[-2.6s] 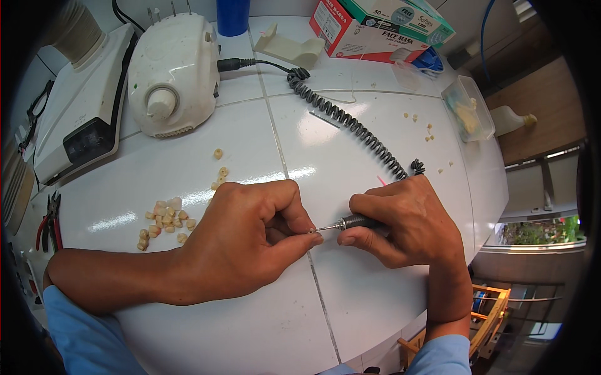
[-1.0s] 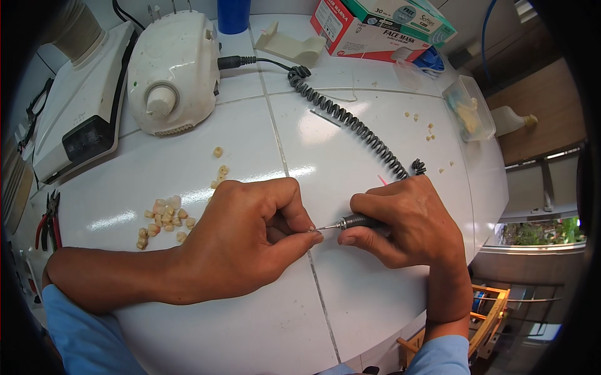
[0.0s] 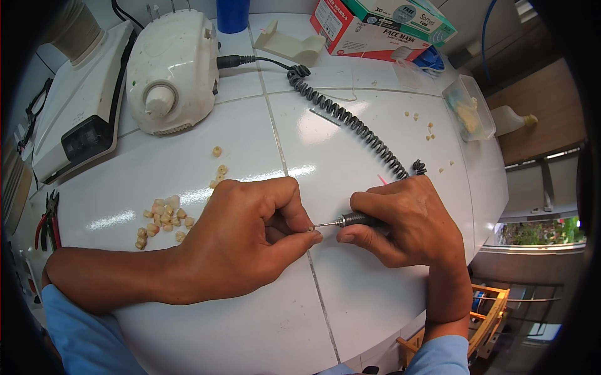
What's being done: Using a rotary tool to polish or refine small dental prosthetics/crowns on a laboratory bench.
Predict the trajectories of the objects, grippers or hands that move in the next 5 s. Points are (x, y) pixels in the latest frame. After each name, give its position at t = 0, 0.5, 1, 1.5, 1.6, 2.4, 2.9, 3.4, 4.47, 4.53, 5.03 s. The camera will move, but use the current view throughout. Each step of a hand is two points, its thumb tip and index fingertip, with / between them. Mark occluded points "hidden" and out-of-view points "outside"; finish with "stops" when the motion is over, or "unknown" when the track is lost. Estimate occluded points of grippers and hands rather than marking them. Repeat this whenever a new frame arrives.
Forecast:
black rotary handpiece with coiled cord: (360, 218) (361, 220) (365, 210) (369, 187) (365, 183) (366, 217) (365, 225) (362, 230) stops
small ivory dental crown: (312, 230) (312, 230) (312, 224) (314, 217) (315, 215) (308, 224) (309, 232) stops
right hand: (337, 238)/(374, 225) (337, 239)/(374, 226) (342, 227)/(376, 219) (345, 197)/(369, 201) (342, 190)/(364, 198) (342, 236)/(373, 223) (337, 244)/(374, 227) (335, 249)/(373, 228) stops

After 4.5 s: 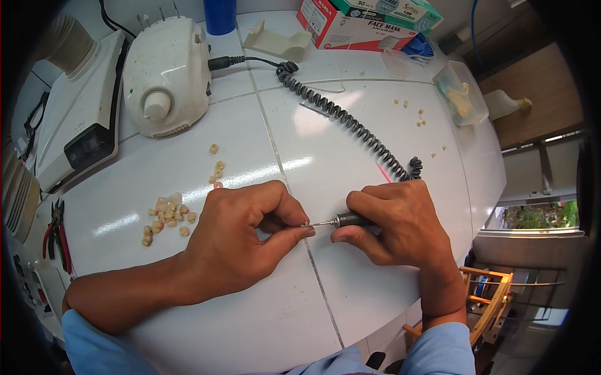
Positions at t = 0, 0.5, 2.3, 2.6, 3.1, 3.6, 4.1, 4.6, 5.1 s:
left hand: (300, 233)/(291, 226) (302, 234)/(293, 224) (301, 235)/(291, 227) (302, 236)/(288, 232) (303, 237)/(286, 237) (302, 236)/(288, 233) (300, 232)/(291, 222) unknown

